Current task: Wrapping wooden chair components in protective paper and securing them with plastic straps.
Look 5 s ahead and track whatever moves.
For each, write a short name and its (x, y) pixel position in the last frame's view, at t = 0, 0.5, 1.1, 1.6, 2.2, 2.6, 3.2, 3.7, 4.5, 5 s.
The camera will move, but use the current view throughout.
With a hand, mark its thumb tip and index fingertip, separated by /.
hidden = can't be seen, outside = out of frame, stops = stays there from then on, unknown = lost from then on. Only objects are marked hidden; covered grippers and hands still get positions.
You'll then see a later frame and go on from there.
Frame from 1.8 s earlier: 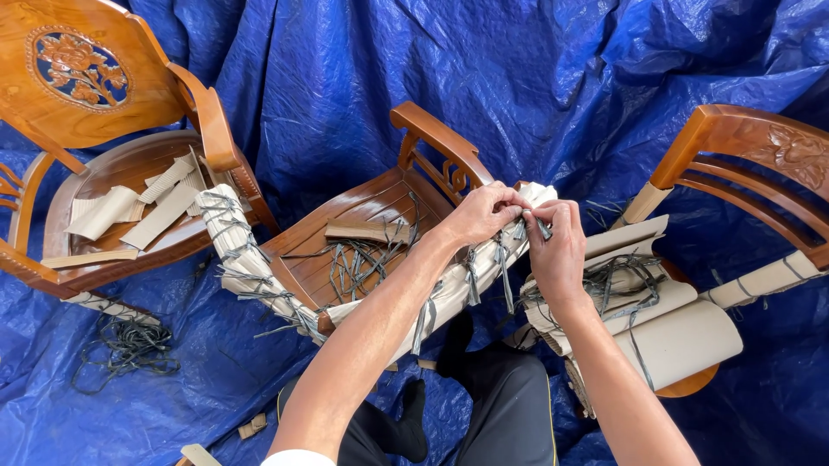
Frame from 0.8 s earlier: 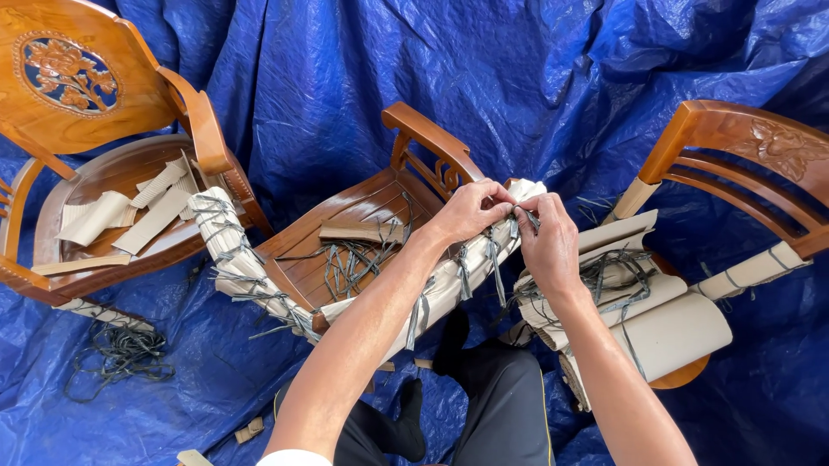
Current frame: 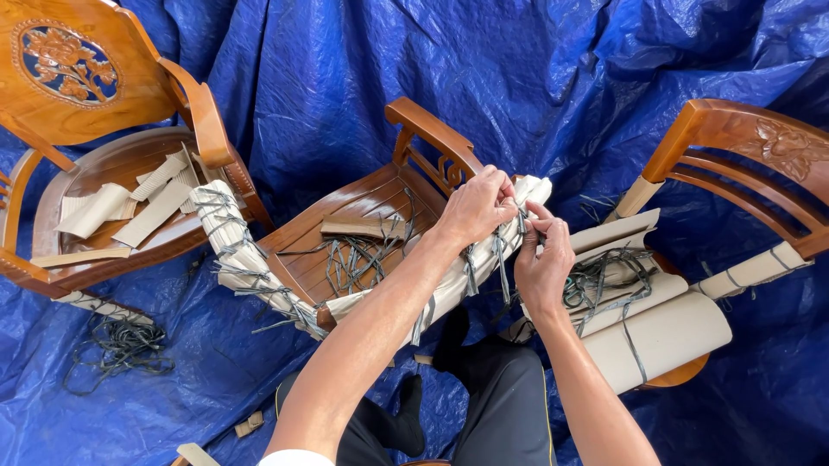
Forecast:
grey plastic strap: (522, 217) (521, 216) (522, 216) (527, 217) (545, 229) (546, 236) (555, 241) stops
grey plastic strap: (627, 330) (627, 330) (627, 330) (627, 330) (627, 330) (624, 333) (811, 344) outside (495, 392) (479, 391)
left hand: (514, 205)/(506, 200) (514, 202)/(512, 203) (511, 193)/(504, 198) (514, 194)/(509, 191) (509, 204)/(506, 203) (504, 207)/(497, 206) (502, 186)/(492, 187) (622, 275)/(604, 275) (472, 427)/(470, 447) (404, 407)/(385, 384)
right hand: (530, 224)/(533, 224) (525, 227)/(527, 225) (520, 229)/(523, 234) (517, 254)/(518, 261) (571, 349)/(581, 341) (607, 349)/(614, 342) outside outside (490, 403)/(469, 386) (489, 390)/(478, 388)

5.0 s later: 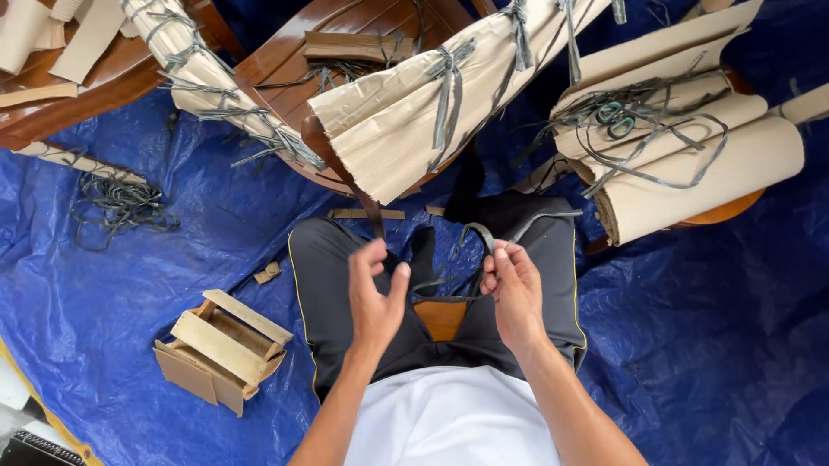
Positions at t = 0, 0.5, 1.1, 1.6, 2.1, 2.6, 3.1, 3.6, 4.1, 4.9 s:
grey plastic strap: (490, 242) (454, 251) (511, 179) (479, 185) (446, 167) (411, 147) (415, 169) (385, 160) (403, 216) (390, 153)
left hand: (406, 266)/(383, 243) (362, 173)/(350, 187) (367, 197)/(353, 197) (321, 206)/(318, 199) (389, 142)/(392, 141) (401, 195)/(407, 201) (412, 188)/(401, 192) (378, 126)/(365, 131) (373, 60)/(356, 69) (408, 125)/(398, 116)
right hand: (502, 246)/(490, 245) (462, 260)/(454, 256) (536, 142)/(537, 123) (460, 207)/(461, 197) (389, 171)/(388, 168) (405, 181)/(405, 175) (401, 223)/(402, 218) (425, 232)/(417, 240) (437, 232)/(422, 230) (443, 177)/(427, 164)

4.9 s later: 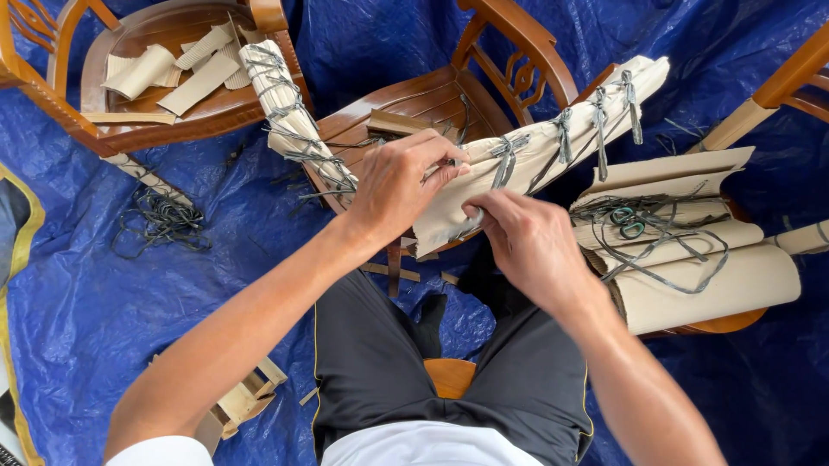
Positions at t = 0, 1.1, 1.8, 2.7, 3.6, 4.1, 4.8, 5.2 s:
grey plastic strap: (464, 181) (445, 158) (437, 172) (436, 169) (439, 166) (442, 165) (449, 170) (448, 185)
left hand: (465, 171)/(459, 164) (466, 182)/(443, 173) (433, 175)/(431, 189) (433, 174)/(425, 155) (438, 198)/(430, 201) (443, 193)/(437, 184) (452, 218)/(455, 225) (453, 220)/(455, 225)
right hand: (486, 214)/(475, 202) (446, 153)/(443, 165) (439, 179)/(438, 171) (439, 163)/(442, 153) (435, 143)/(443, 136) (438, 132)/(434, 142) (439, 113)/(462, 127) (438, 156)/(453, 161)

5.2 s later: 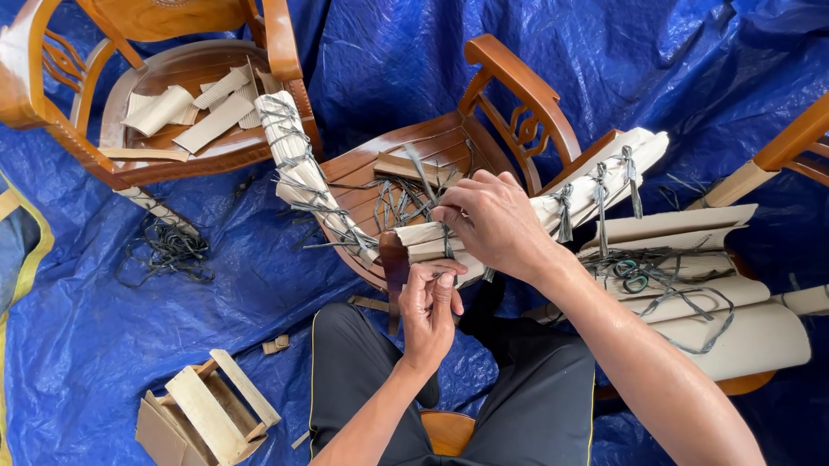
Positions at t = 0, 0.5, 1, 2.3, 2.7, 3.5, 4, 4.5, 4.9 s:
grey plastic strap: (447, 239) (440, 224) (437, 227) stops
left hand: (451, 274)/(453, 278) (443, 279)/(447, 285) (439, 240)/(432, 235) (441, 242)/(429, 212) (442, 235)/(423, 215) (427, 218)/(431, 209) (427, 225)/(424, 223) (428, 237)/(418, 236) (425, 240)/(421, 241)
right hand: (438, 213)/(452, 217) (440, 209)/(445, 210) (436, 223)/(434, 217) (440, 232)/(448, 235) (444, 233)/(437, 225) (438, 222)/(443, 207) (437, 221)/(442, 211) (441, 215)/(446, 204) (437, 207)/(447, 200)

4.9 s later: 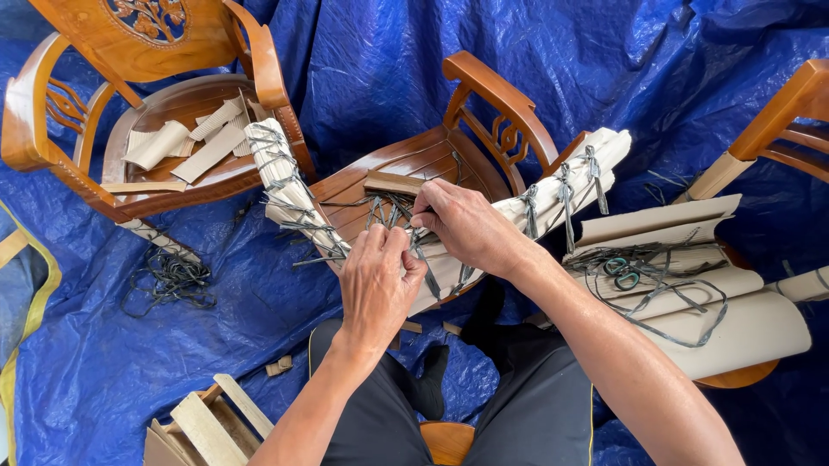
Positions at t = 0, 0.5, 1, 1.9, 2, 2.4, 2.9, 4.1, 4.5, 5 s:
left hand: (407, 251)/(402, 251) (412, 261)/(402, 258) (425, 248)/(414, 238) (425, 243)/(415, 233) (426, 240)/(415, 234) (422, 239)/(411, 241) (421, 238)/(410, 246) (417, 250)/(415, 242) stops

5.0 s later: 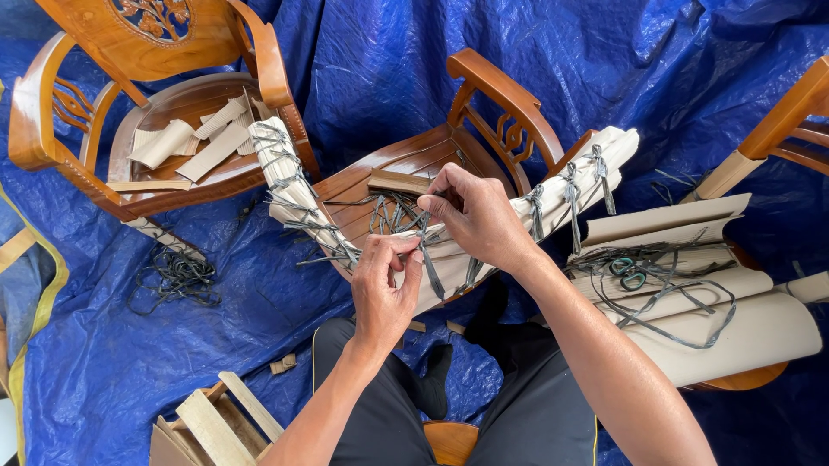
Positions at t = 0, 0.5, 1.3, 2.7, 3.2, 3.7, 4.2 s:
grey plastic strap: (721, 329) (721, 329) (721, 329) (721, 329) (721, 329) (721, 329) (698, 299)
left hand: (422, 253)/(418, 246) (421, 254)/(418, 247) (422, 254)/(417, 247) (416, 253)/(410, 239) (398, 319)/(393, 310) (478, 408)/(480, 398) (496, 397)/(498, 389)
right hand: (420, 203)/(436, 205) (419, 202)/(435, 205) (419, 202)/(435, 205) (434, 177)/(444, 179) (574, 300)/(572, 297) (618, 357)/(622, 348) (682, 299)/(680, 295)

